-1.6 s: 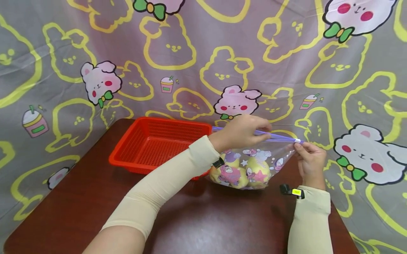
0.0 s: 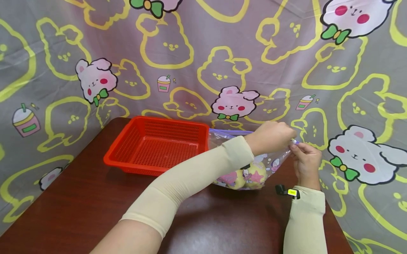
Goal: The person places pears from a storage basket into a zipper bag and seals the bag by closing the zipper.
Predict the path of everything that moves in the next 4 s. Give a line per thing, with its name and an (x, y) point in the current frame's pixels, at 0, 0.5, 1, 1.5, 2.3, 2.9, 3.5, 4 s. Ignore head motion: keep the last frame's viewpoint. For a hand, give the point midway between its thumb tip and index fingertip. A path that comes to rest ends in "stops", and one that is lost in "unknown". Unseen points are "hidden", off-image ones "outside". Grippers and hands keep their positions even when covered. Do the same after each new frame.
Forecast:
left hand: (291, 142) (292, 143) (291, 145) (288, 143) (281, 139) stops

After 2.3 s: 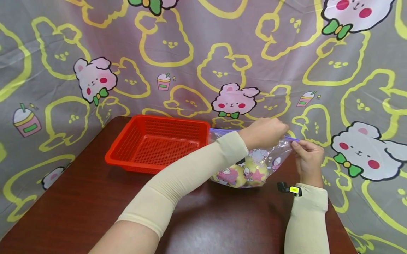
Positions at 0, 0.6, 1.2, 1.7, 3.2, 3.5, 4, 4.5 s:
left hand: (282, 136) (286, 138) (284, 139) (283, 139) (274, 138) (272, 139) (269, 139) (266, 137)

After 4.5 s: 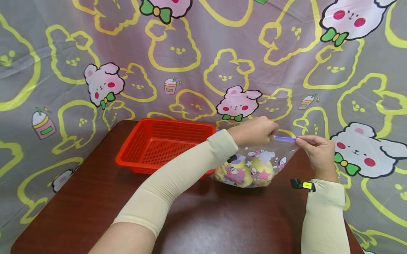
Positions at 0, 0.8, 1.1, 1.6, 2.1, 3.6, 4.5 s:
left hand: (272, 137) (274, 138) (275, 140) (276, 141) (277, 141) (267, 139) (263, 139)
right hand: (298, 138) (294, 138) (290, 137) (283, 144) stops

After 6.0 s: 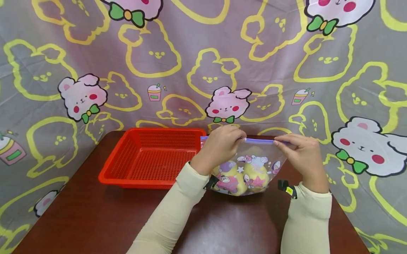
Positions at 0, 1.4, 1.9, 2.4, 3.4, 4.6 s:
left hand: (245, 139) (246, 141) (244, 141) (242, 140) (237, 139) (233, 138)
right hand: (275, 142) (256, 143) (257, 144) (258, 143) stops

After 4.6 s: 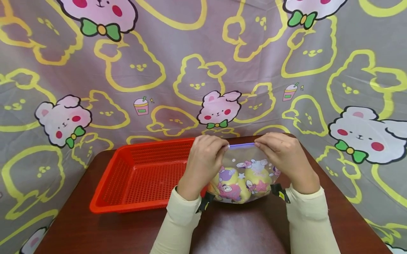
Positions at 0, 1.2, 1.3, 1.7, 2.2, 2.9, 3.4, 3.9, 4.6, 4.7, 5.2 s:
left hand: (228, 146) (228, 148) (228, 148) (229, 149) (229, 148) (226, 148) (223, 148) (221, 149) (217, 149) stops
right hand: (256, 146) (238, 149) (237, 149) (238, 150) (238, 151) (239, 149) stops

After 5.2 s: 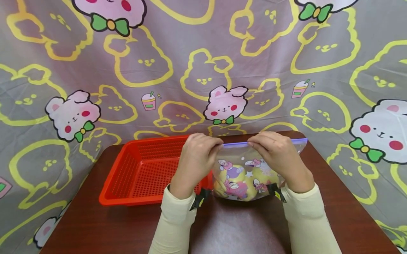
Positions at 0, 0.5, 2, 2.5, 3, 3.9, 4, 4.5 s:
left hand: (223, 145) (223, 143) (223, 144) (222, 146) (218, 144) (216, 143) stops
right hand: (249, 145) (246, 144) (233, 146) (234, 147) (233, 146) (235, 145) stops

